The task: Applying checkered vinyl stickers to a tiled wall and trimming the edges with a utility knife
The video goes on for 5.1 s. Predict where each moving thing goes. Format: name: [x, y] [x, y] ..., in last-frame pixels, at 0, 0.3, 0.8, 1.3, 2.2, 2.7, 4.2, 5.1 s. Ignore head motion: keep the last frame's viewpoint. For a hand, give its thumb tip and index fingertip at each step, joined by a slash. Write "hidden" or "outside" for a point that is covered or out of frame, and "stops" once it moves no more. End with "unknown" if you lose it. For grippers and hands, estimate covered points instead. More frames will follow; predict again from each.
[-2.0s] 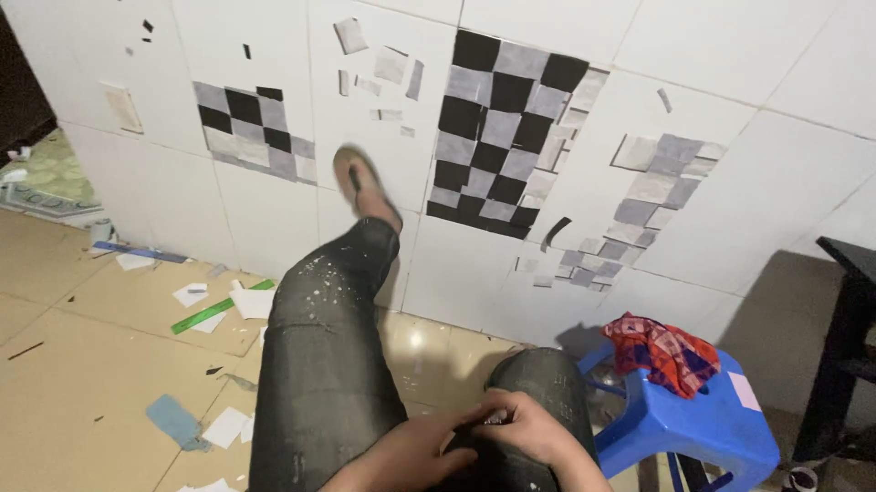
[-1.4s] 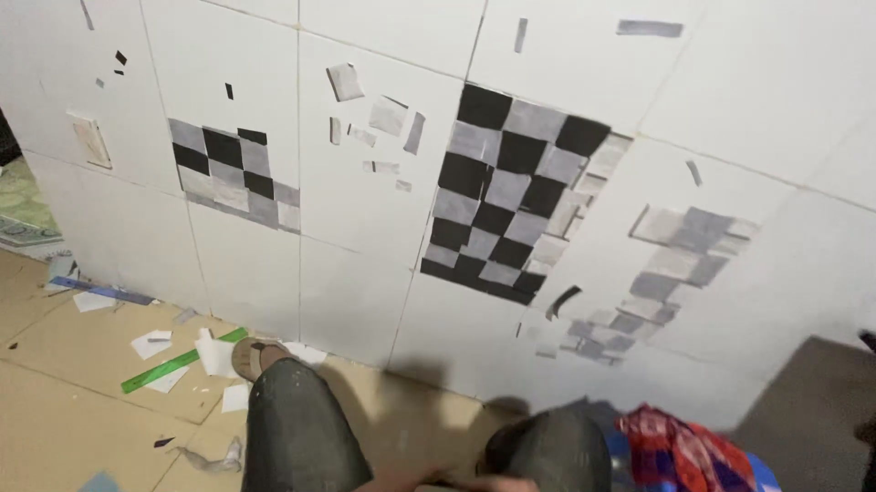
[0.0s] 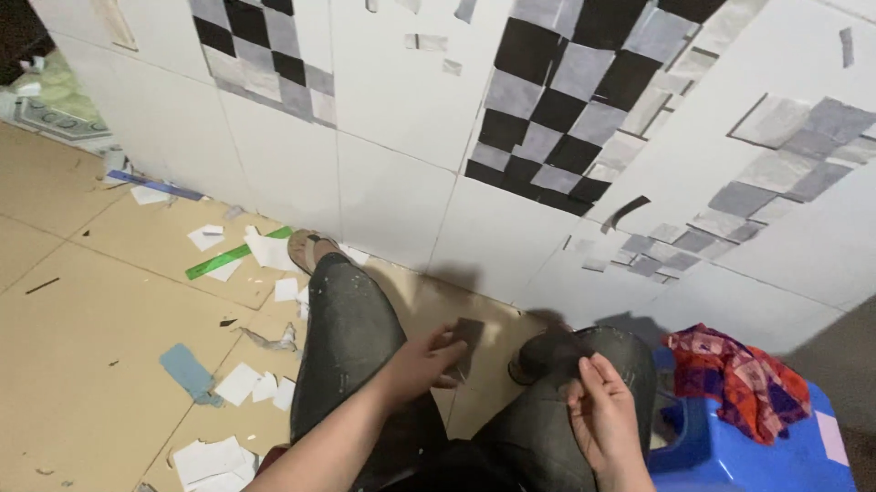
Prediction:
dark rectangular vinyl piece: [465, 344] [462, 346] [453, 346] [455, 348] [461, 355] [464, 357] [476, 367] [475, 345]
dark rectangular vinyl piece: [557, 355] [556, 347] [590, 358] [643, 353] [643, 355] hidden hidden hidden
left hand: [463, 345]/[466, 330] [460, 344]/[468, 341] [451, 341]/[454, 322] [465, 346]/[461, 324] [459, 350]/[465, 328] [461, 351]/[468, 329] [480, 370]/[477, 389] [450, 356]/[464, 353]
right hand: [583, 365]/[590, 358] [573, 368]/[574, 344] [604, 357]/[623, 329] [662, 347]/[673, 348] [646, 358]/[674, 353] [620, 359]/[634, 334] [493, 347]/[489, 367] [496, 335]/[487, 346]

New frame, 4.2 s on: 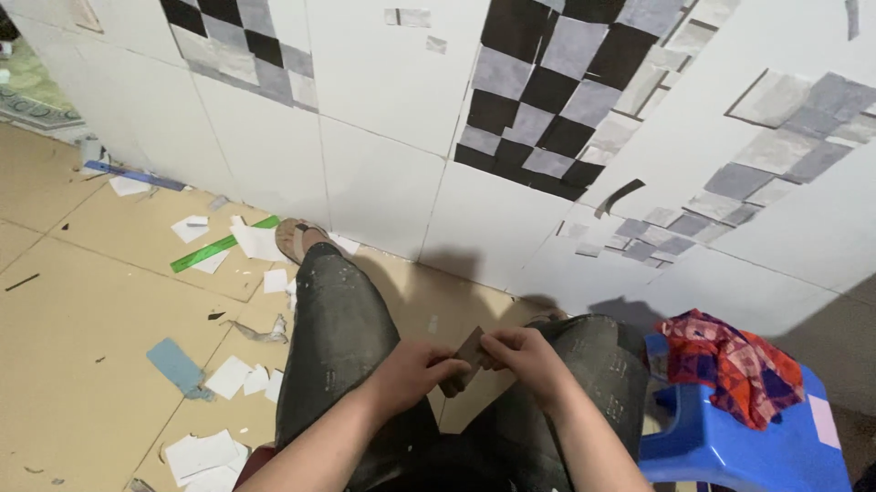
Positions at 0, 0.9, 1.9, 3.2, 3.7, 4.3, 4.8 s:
dark rectangular vinyl piece: [465, 359] [462, 338] [376, 244] [382, 240] hidden hidden hidden
left hand: [468, 363]/[465, 382] [437, 350]/[452, 346] [342, 250]/[356, 244] [382, 230]/[375, 194] [386, 241]/[364, 219] [411, 289]/[385, 254] [381, 255]/[353, 235]
right hand: [482, 338]/[479, 358] [485, 326]/[476, 337] [403, 247]/[391, 238] [389, 261]/[391, 219] [601, 302]/[622, 297] [538, 350]/[556, 326] [608, 321]/[624, 320]

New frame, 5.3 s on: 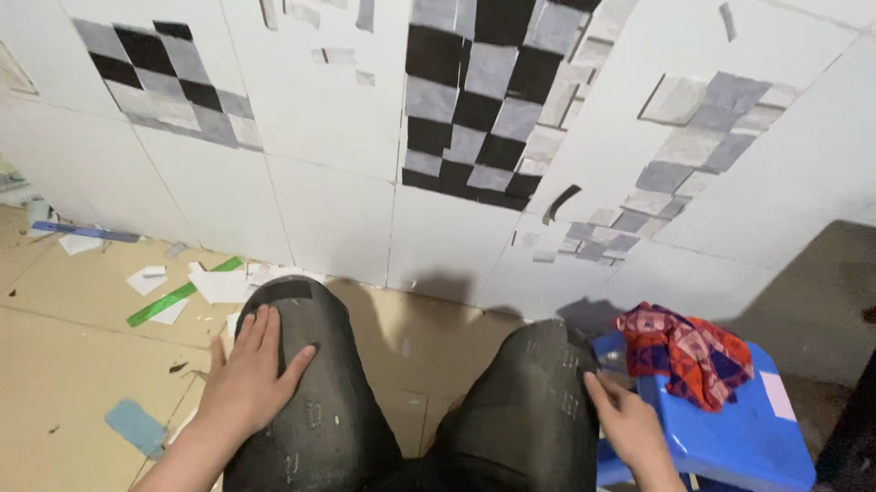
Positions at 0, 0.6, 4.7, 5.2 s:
left hand: [310, 347]/[270, 310] [316, 262]/[298, 278] unknown
right hand: [586, 374]/[595, 379] [567, 291]/[568, 311] [586, 210]/[578, 209] [556, 223]/[552, 226]

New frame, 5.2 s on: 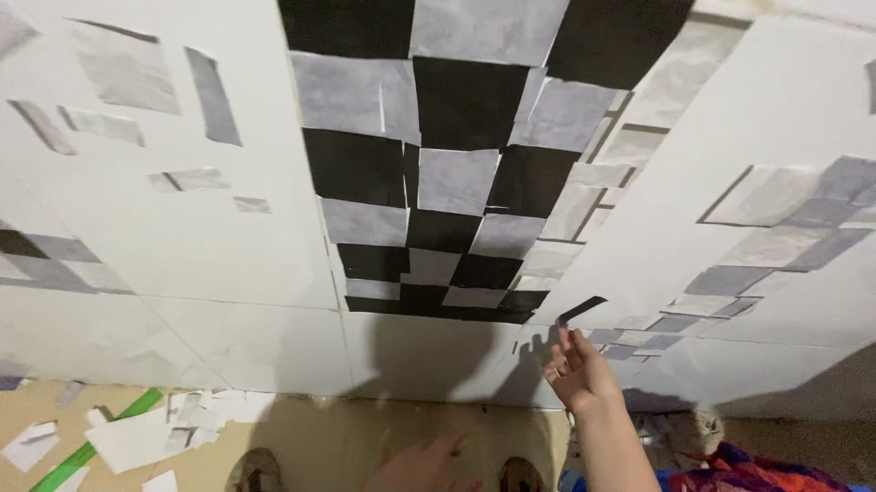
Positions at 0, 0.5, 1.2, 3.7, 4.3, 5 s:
narrow black vinyl strip: [580, 309] [586, 314] [394, 374] hidden [406, 433] [418, 471]
left hand: [471, 476]/[467, 428] [454, 466]/[446, 433] [382, 362]/[392, 383] [400, 393]/[407, 365] [402, 427]/[408, 412] [416, 455]/[412, 419]
right hand: [575, 332]/[570, 332] [574, 340]/[580, 342] [425, 409]/[430, 401] outside outside outside

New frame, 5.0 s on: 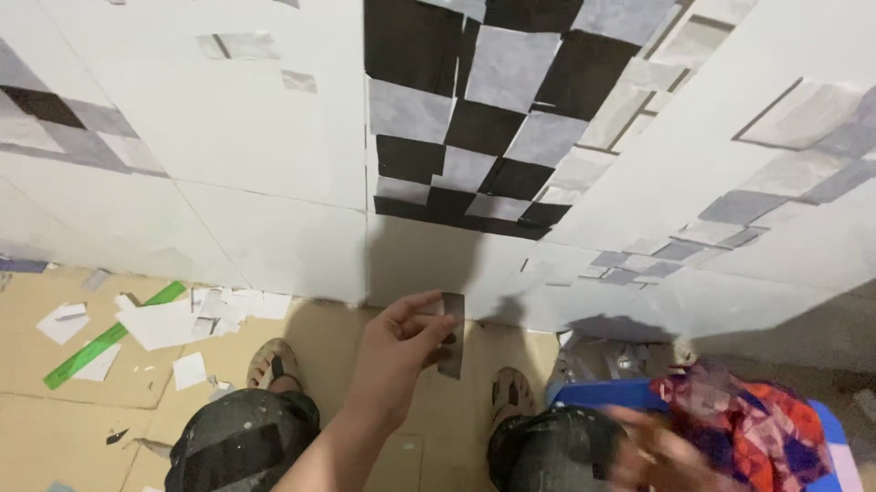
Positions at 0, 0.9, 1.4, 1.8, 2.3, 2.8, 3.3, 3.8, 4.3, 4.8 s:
narrow black vinyl strip: [452, 335] [438, 327] [436, 337] [418, 311] [428, 317] [407, 308] [398, 296] stops
scissors with black and orange handles: [657, 451] [479, 359] [485, 346] [493, 335] [484, 348] [445, 372] [413, 389] [412, 381] stops
left hand: [451, 321]/[446, 297] [432, 314]/[429, 305] [428, 310]/[429, 316] [411, 295]/[389, 258] [424, 303]/[405, 264] [401, 296]/[379, 252] [395, 290]/[358, 247] [396, 291]/[351, 247] [397, 290]/[346, 245] [394, 288]/[343, 241]
right hand: [677, 457]/[586, 404] [438, 367]/[460, 371] [443, 369]/[463, 369] [444, 368]/[463, 377] [442, 368]/[445, 369] [432, 402]/[420, 429] [401, 418]/[404, 459] [398, 407]/[408, 452] [397, 405]/[420, 448] [396, 408]/[417, 448]

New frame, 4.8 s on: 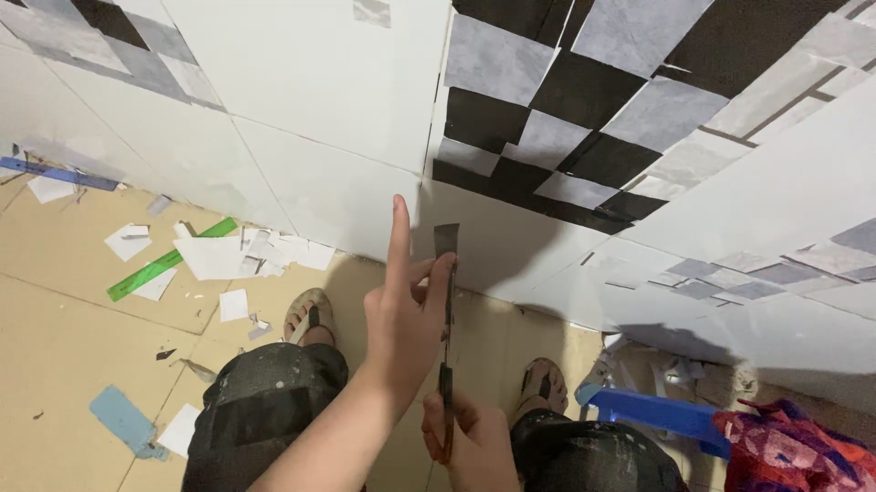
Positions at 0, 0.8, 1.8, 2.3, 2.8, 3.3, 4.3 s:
scissors with black and orange handles: [446, 359] [460, 376] [449, 381] [448, 368] [450, 364] [452, 359] [454, 352]
left hand: [446, 265]/[397, 203] [429, 254]/[375, 192] [437, 259]/[387, 195] [445, 264]/[396, 198] [447, 263]/[397, 197] [450, 266]/[394, 201] [451, 266]/[395, 204]
right hand: [428, 392]/[445, 438] [447, 396]/[448, 439] [435, 415]/[465, 458] [430, 400]/[452, 446] [436, 390]/[443, 445] [435, 382]/[456, 435] [434, 375]/[453, 430]

